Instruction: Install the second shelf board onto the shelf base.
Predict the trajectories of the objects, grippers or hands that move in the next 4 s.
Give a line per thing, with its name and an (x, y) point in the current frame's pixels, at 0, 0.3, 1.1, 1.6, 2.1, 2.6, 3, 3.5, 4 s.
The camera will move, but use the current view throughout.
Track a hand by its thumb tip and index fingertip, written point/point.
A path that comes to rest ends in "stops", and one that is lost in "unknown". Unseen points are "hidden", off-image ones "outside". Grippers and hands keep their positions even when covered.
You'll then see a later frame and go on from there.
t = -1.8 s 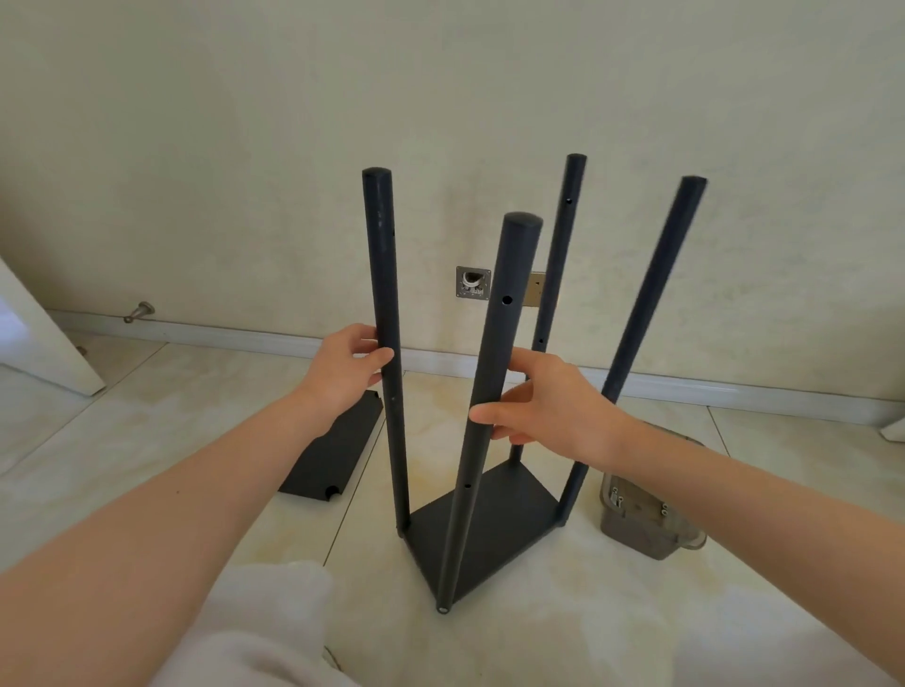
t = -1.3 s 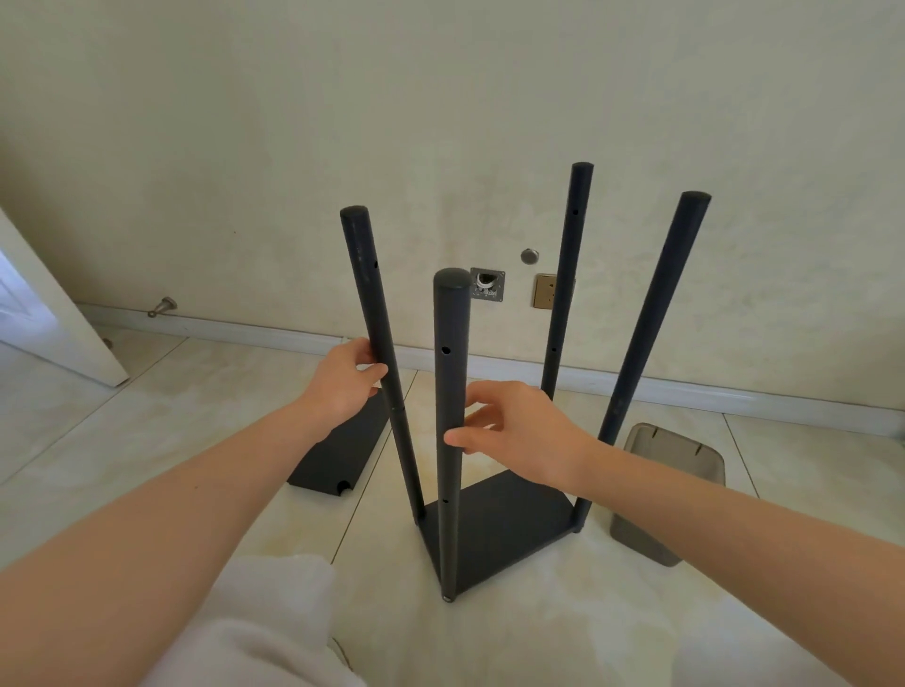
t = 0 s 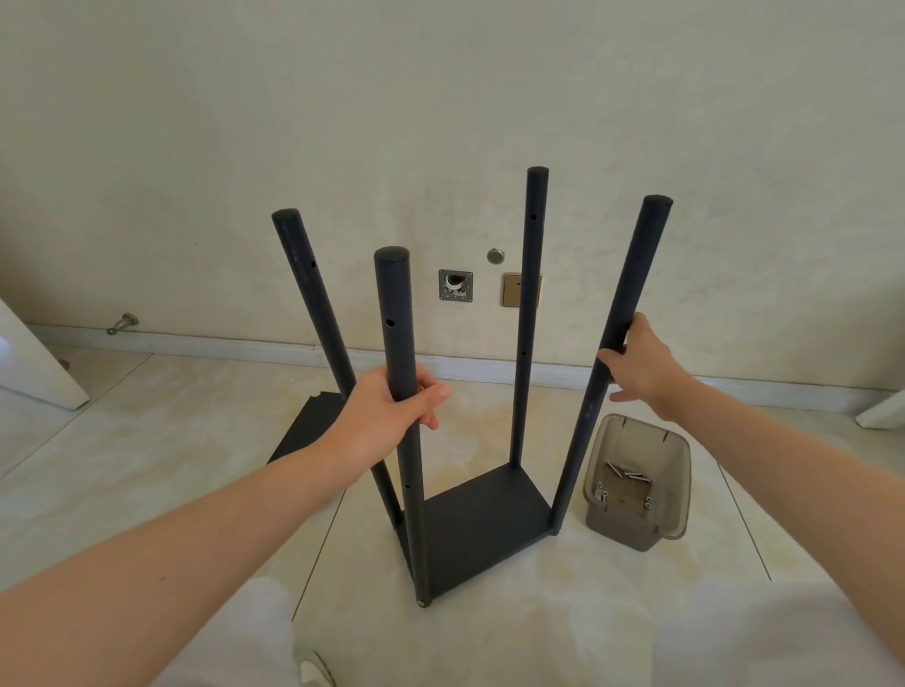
black four-legged shelf base: (478, 524) (477, 535) (508, 517) stops
black notched shelf board: (308, 432) (308, 432) (308, 432) (308, 432) (308, 432) (308, 432) (309, 445) (313, 445) (340, 475)
left hand: (445, 389)/(436, 393) (419, 348)/(409, 343) (443, 362)/(430, 371) (433, 395)/(430, 382) (305, 425)/(313, 421) (252, 499)/(262, 498) (267, 479)/(253, 470) (283, 485)/(254, 483) (312, 527)/(299, 528)
right hand: (604, 353)/(612, 330) (610, 359)/(623, 337) (646, 388)/(671, 351) (643, 403)/(662, 415) (511, 501)/(523, 524) (356, 534)/(370, 544) (330, 492)/(346, 491) (316, 485)/(326, 491) (360, 518)/(366, 524)

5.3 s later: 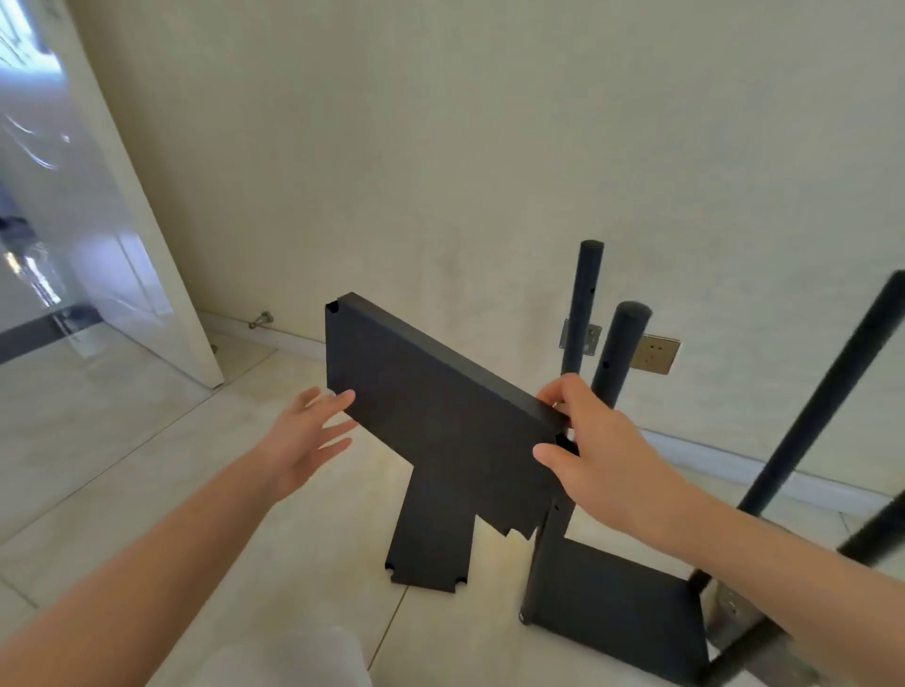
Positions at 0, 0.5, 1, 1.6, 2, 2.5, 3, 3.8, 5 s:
black notched shelf board: (441, 414) (554, 398) (676, 295) (749, 257) (743, 283) (748, 290) (741, 299) (740, 316) (725, 322)
left hand: (357, 386)/(329, 380) (427, 354)/(427, 344) (547, 264)/(555, 271) (646, 236)/(647, 237) (651, 259)/(649, 259) (656, 258)/(651, 259) (654, 263)/(652, 274) (645, 288)/(648, 306) (623, 272)/(626, 287)
right hand: (531, 435)/(533, 405) (789, 382)/(771, 337) outside outside outside outside outside outside outside

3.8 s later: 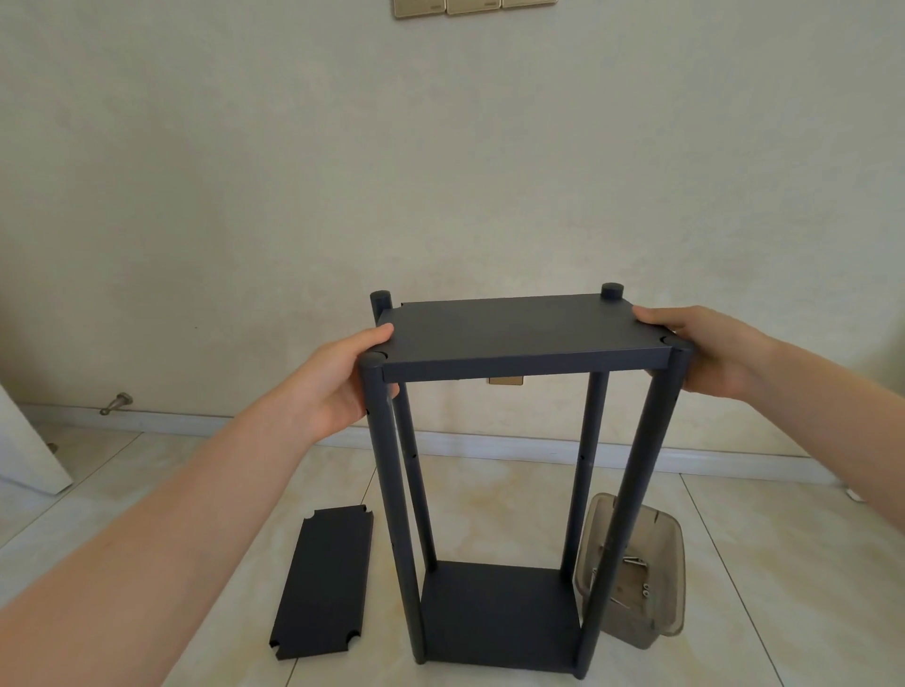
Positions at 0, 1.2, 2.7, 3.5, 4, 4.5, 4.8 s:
black notched shelf board: (518, 334) (514, 338) (505, 439) (503, 477) (502, 489) (503, 491) (501, 497)
left hand: (400, 330)/(406, 345) (399, 315)/(404, 328) (389, 442)/(402, 445) (410, 482)/(411, 483) (406, 496)/(408, 497) (410, 494)/(410, 501) (379, 504)/(392, 502)
right hand: (627, 314)/(622, 327) (626, 315)/(621, 334) (627, 449)/(617, 452) (610, 505)/(605, 506) (607, 522)/(606, 523) (603, 525)/(603, 528) (606, 538)/(603, 539)

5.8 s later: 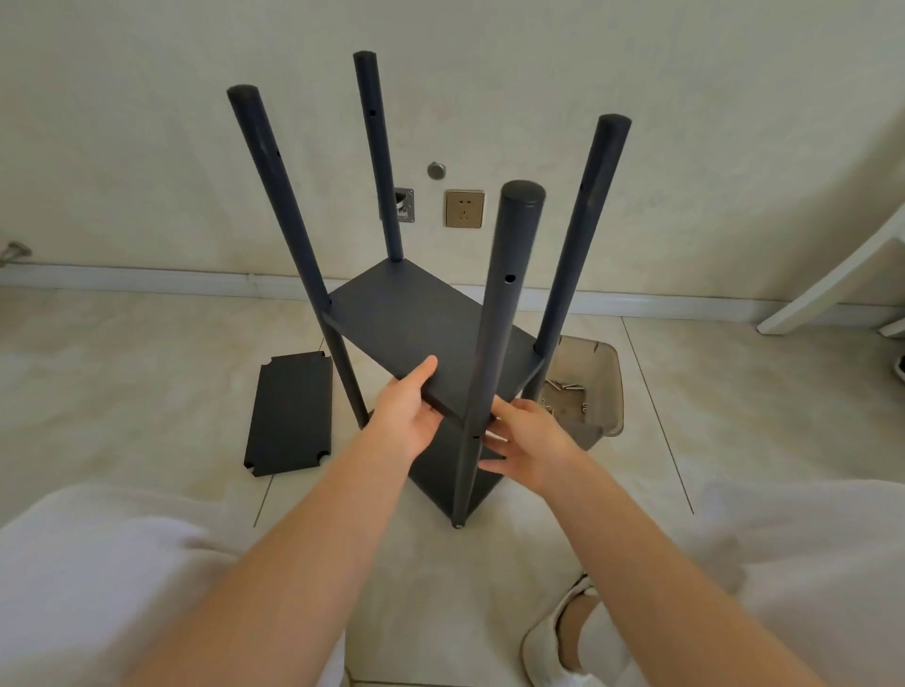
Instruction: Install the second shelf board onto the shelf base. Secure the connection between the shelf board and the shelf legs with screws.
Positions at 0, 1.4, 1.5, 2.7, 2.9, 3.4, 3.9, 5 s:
black notched shelf board: (427, 333) (427, 335) (429, 335) (429, 341) stops
translucent plastic hardware box: (577, 390) (577, 390) (577, 390) (577, 390) (577, 390) (577, 390) (585, 390) (567, 511)
left hand: (439, 363)/(432, 363) (445, 372)/(445, 377) (446, 373)/(446, 376) (437, 379)/(442, 377) (440, 380)/(443, 374) (451, 405)/(454, 403) (442, 400)/(449, 401) (449, 416)/(455, 419)
right hand: (482, 405)/(495, 410) (531, 340)/(542, 335) (532, 340)/(542, 335) (476, 402)/(483, 395) (505, 390)/(499, 402) (569, 440)/(573, 430) (560, 432)/(569, 431) (534, 571)/(538, 562)

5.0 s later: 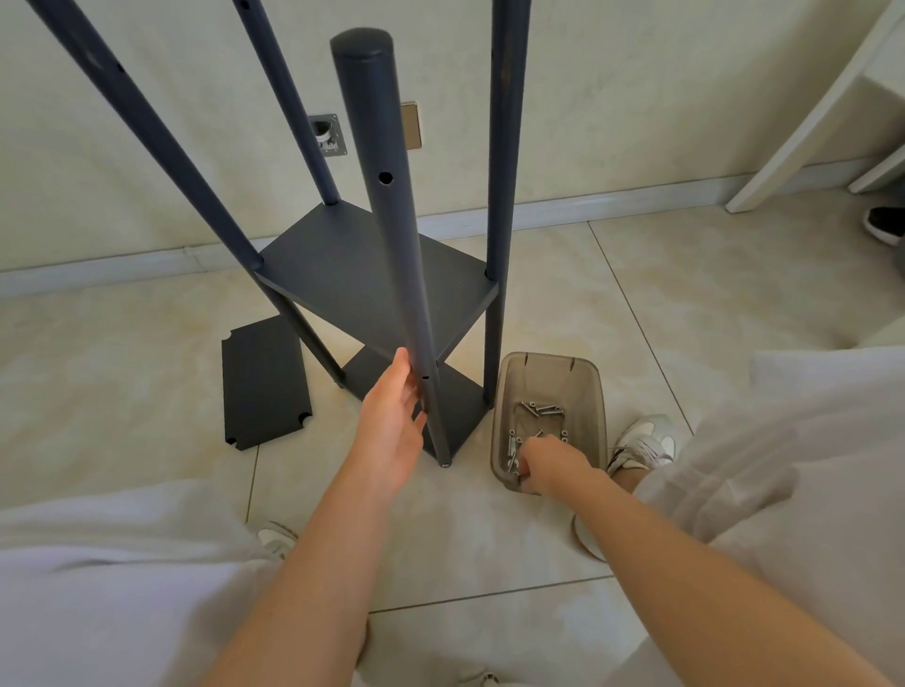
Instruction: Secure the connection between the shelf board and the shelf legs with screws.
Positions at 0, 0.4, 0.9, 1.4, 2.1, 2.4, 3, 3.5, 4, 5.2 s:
silver screw: hidden hidden hidden hidden (471, 373) (442, 388) (439, 385) (438, 381) (437, 375) (435, 375)
left hand: (407, 348)/(418, 352) (408, 352)/(422, 351) (404, 359)/(415, 346) (409, 355)/(418, 343) (422, 341)/(439, 347) stops
right hand: (526, 483)/(529, 474) (529, 474)/(531, 474) (518, 462)/(517, 448) (529, 461)/(524, 456) (473, 384)/(483, 382) (440, 401)/(454, 402) (435, 400)/(449, 400) (431, 392)/(443, 394) (432, 380)/(441, 380) (430, 379)/(435, 386)

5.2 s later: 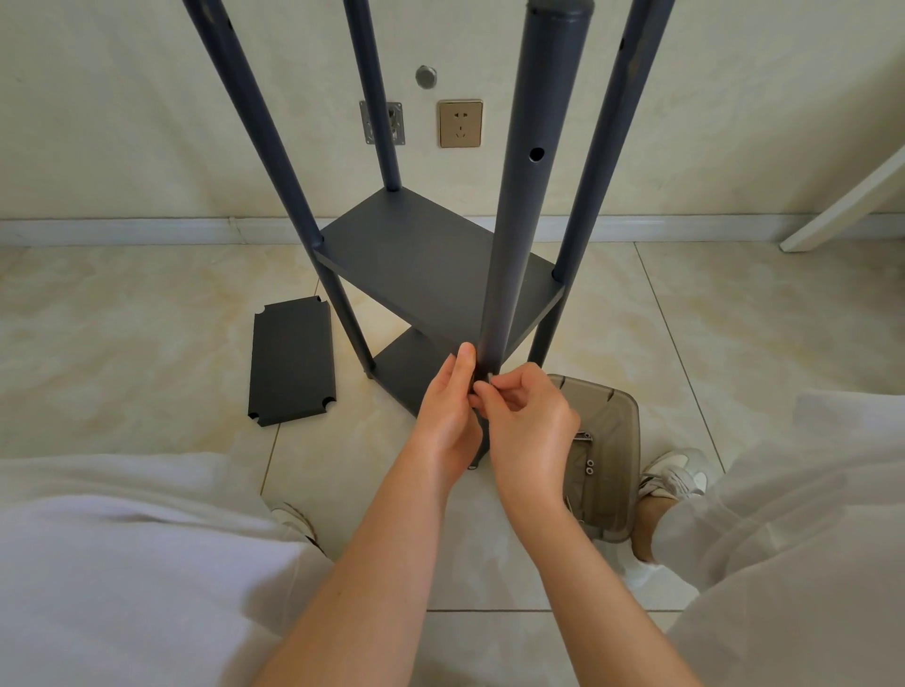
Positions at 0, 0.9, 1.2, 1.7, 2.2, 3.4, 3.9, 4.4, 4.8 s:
silver screw: hidden hidden (535, 354) (519, 350) hidden hidden (535, 329) (534, 332) (538, 324)
left hand: (469, 351)/(492, 353) (472, 346)/(487, 349) (470, 346)/(489, 344) (470, 345)/(495, 344) (468, 344)/(494, 346) (497, 388)/(471, 337) (491, 379)/(469, 321) (488, 374)/(479, 337) (487, 376)/(473, 340)
right hand: (483, 381)/(489, 389) (476, 375)/(498, 383) (473, 372)/(518, 345) (473, 374)/(505, 349) (487, 376)/(506, 348) (494, 377)/(493, 339) (504, 313)/(522, 314) stops

